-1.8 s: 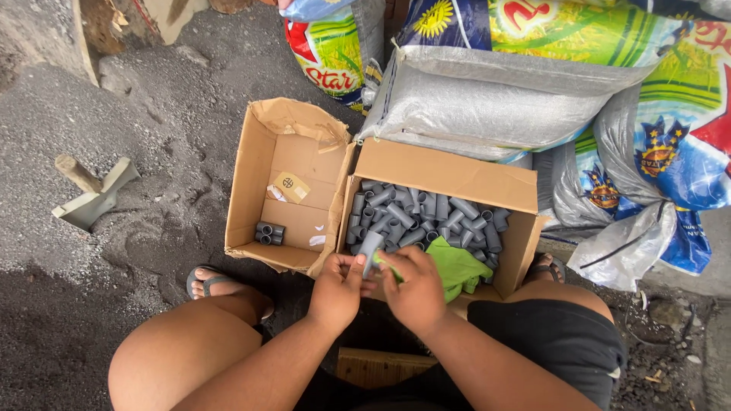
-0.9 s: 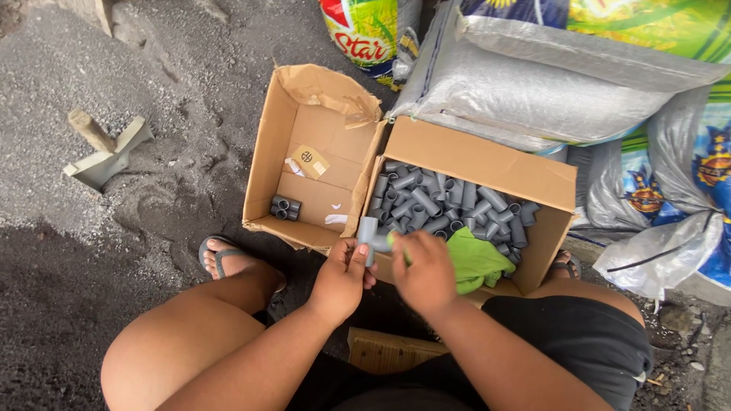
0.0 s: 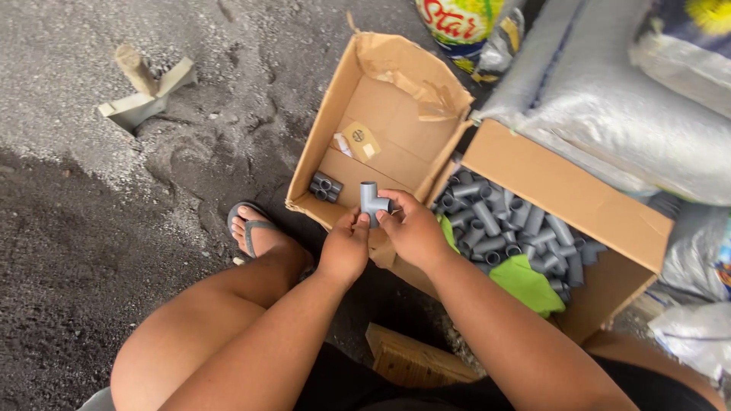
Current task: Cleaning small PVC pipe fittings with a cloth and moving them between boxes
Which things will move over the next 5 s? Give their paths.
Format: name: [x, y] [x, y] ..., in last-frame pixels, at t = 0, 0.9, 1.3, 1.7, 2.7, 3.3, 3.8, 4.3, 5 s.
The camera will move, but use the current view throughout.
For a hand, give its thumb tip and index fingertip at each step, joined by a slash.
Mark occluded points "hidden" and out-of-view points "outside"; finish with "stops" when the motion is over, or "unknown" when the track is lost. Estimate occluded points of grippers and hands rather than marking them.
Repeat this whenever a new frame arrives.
green cloth: [523, 284] [523, 284] [523, 284] [523, 284] [564, 300] [578, 303] [556, 305] [574, 328] [567, 322]
gray PVC tee fitting: [372, 203] [328, 178] stops
gray PVC tee fitting: hidden hidden hidden hidden hidden hidden [526, 311] [493, 325] [482, 301]
left hand: [366, 214]/[368, 217] [380, 248]/[369, 240] [399, 254]/[380, 244] [442, 251]/[428, 237] [506, 294]/[506, 272] [460, 252]/[457, 231] [521, 299]/[526, 278] [496, 312]/[499, 286] [473, 332]/[469, 272]
right hand: [383, 218]/[382, 196] [331, 199]/[329, 168] [341, 201]/[350, 176] [470, 226]/[475, 216] [651, 307]/[642, 284] [662, 315]/[656, 289] [582, 326]/[580, 298] [524, 356]/[526, 335] [530, 338]/[535, 317]

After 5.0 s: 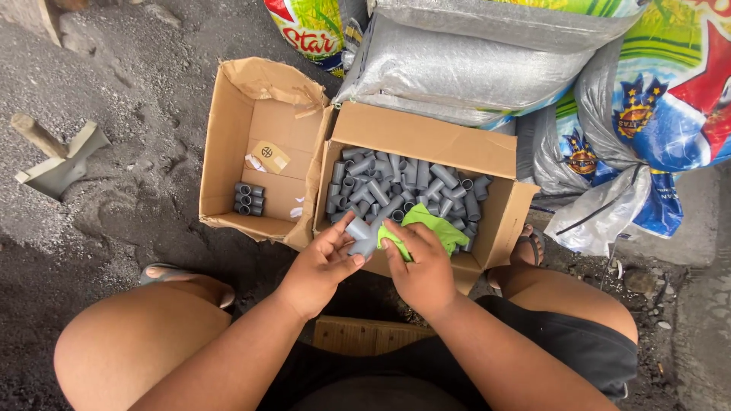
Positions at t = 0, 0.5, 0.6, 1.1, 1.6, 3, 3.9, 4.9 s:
gray PVC tee fitting: [363, 236] [362, 239] [360, 242] [359, 246] [362, 252] [376, 222] [372, 219] [370, 235]
left hand: [360, 263]/[350, 217] [361, 271]/[353, 221] [360, 273]/[352, 223] [364, 265]/[354, 221] [370, 275]/[364, 223] [364, 232]/[357, 227] [358, 232]/[361, 241] [374, 253]/[360, 244]
right hand: [388, 244]/[383, 223] [375, 250]/[369, 231] [379, 244]/[374, 229] [373, 243]/[367, 233] [369, 248]/[375, 217] [396, 240]/[391, 232] [378, 245]/[378, 229] [385, 244]/[380, 232]

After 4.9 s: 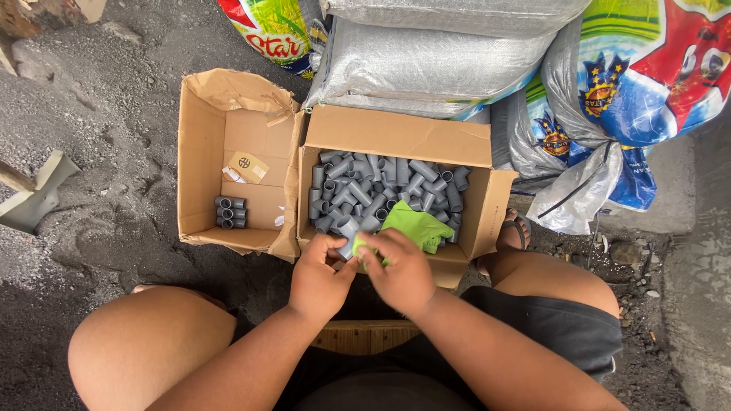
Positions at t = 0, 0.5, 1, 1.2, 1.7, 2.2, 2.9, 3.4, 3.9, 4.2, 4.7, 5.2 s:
gray PVC tee fitting: [351, 237] [353, 236] [357, 243] [356, 242] [335, 243] [341, 236] [353, 238] [356, 235] [346, 239] [338, 241] [336, 251] [334, 248]
left hand: [357, 255]/[342, 247] [359, 257]/[347, 246] [363, 263]/[353, 248] [360, 265]/[351, 252] [341, 262]/[328, 252] [330, 253]/[330, 248] [347, 250]/[346, 250] [335, 251]/[342, 253] [330, 251]/[350, 267] [339, 259]/[350, 269] [332, 262]/[348, 278] [330, 259]/[347, 277]
right hand: [365, 246]/[358, 234] [366, 244]/[359, 232] [371, 242]/[369, 231] [361, 250]/[358, 241] [357, 247]/[353, 237] [343, 258]/[334, 245] [372, 236]/[367, 222] [354, 257]/[346, 245] [356, 256]/[345, 244] [357, 258]/[350, 246] [358, 251]/[353, 241] [357, 256]/[349, 247]

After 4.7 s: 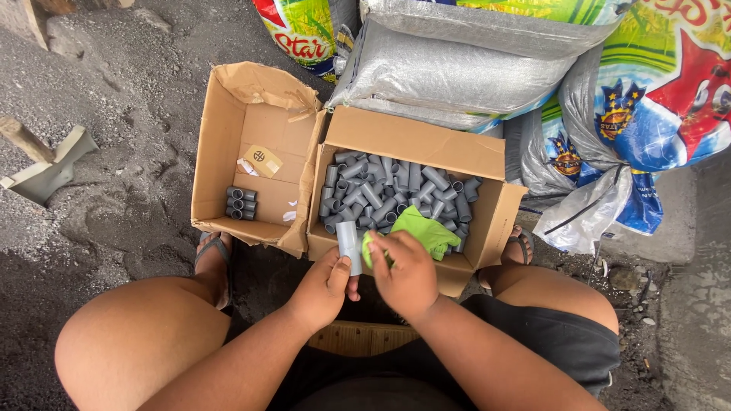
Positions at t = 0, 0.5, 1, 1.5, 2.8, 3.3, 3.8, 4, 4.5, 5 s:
left hand: [344, 256]/[358, 274] [342, 253]/[357, 272] [347, 253]/[360, 270] [350, 255]/[360, 277] [340, 249]/[355, 264] [345, 250]/[356, 273] [346, 247]/[355, 273] [342, 246]/[350, 268] [330, 246]/[348, 251] [335, 250]/[350, 270]
right hand: [373, 246]/[369, 235] [371, 251]/[364, 241] [360, 255]/[357, 235] [365, 250]/[368, 239] [357, 258]/[351, 241] [372, 244]/[363, 230] [370, 244]/[369, 236] [366, 254]/[358, 252] [352, 257]/[341, 243] [355, 249]/[349, 239]

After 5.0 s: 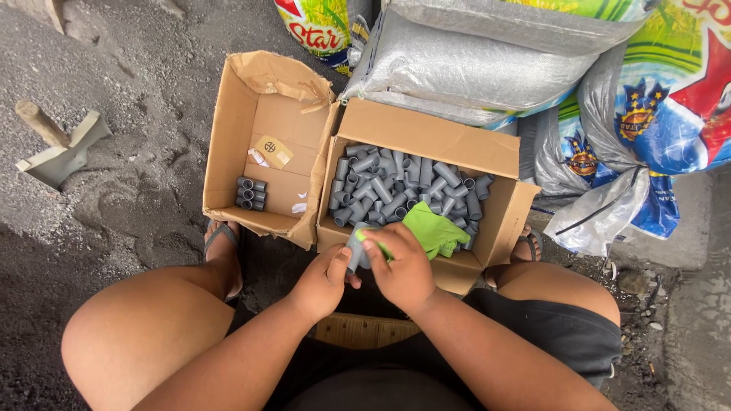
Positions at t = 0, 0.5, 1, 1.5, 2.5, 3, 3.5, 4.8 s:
green cloth: [432, 231] [427, 228] [412, 227] [450, 217] [517, 206] [491, 197] [488, 189] [473, 237]
gray PVC tee fitting: [358, 248] [350, 226] [292, 206] [278, 206] stops
left hand: [346, 243]/[360, 263] [336, 235]/[352, 251] [290, 208]/[309, 219] [445, 301]/[439, 310] [457, 208]/[449, 211] [372, 200]/[360, 203] [380, 199]/[367, 190] [398, 251]/[382, 241]
right hand: [368, 242]/[362, 232] [362, 248]/[358, 244] [395, 218]/[388, 211] [498, 170]/[495, 167] [549, 181]/[541, 176] [488, 207]/[477, 203] [462, 214]/[457, 213] [410, 240]/[408, 231]

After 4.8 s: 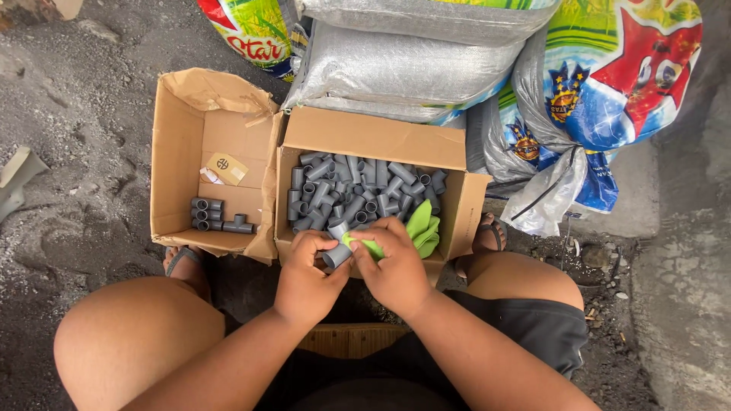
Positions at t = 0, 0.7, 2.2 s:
left hand: [348, 254]/[331, 247] [335, 258]/[320, 242] [329, 253]/[322, 244]
right hand: [357, 243]/[353, 233] [339, 249]/[328, 236] [344, 248]/[338, 233]

